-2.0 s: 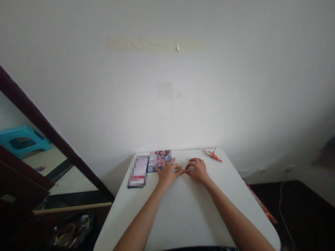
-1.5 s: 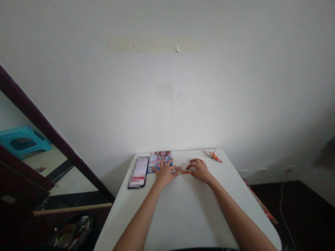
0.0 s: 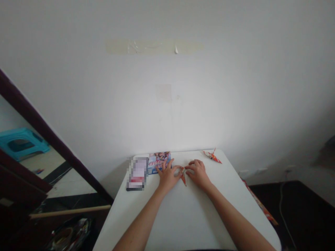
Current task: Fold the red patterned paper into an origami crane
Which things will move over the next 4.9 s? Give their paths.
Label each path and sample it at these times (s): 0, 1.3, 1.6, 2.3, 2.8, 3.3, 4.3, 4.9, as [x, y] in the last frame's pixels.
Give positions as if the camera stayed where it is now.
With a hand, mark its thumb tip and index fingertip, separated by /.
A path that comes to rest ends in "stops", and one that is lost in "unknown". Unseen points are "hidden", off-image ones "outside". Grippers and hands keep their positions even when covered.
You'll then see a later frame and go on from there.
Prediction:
right hand: [187, 172]/[185, 169] [187, 172]/[185, 170] [187, 172]/[184, 172] [186, 174]/[183, 175] [186, 175]/[183, 176] [186, 176]/[182, 176] [187, 174]/[185, 173] [187, 174]/[186, 174]

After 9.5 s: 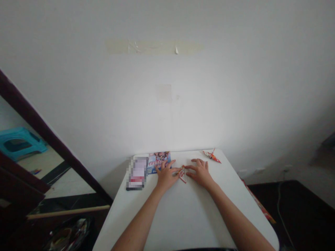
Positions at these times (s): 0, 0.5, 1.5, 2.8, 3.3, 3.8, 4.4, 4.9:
right hand: [187, 174]/[185, 167] [187, 173]/[186, 170] [189, 177]/[188, 176] [190, 173]/[188, 174] [190, 172]/[188, 172] [190, 169]/[189, 171] [190, 169]/[188, 170] [190, 165]/[188, 167]

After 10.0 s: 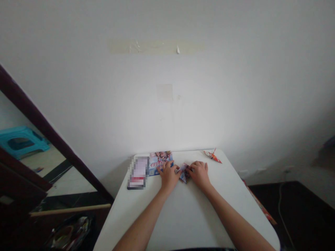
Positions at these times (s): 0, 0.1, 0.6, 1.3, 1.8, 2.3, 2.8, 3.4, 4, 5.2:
left hand: [179, 171]/[179, 171] [179, 170]/[178, 169] [179, 170]/[179, 168] [178, 171]/[179, 168] [177, 171]/[178, 168] [177, 171]/[178, 168] [178, 172]/[178, 168] [183, 177]/[178, 170] stops

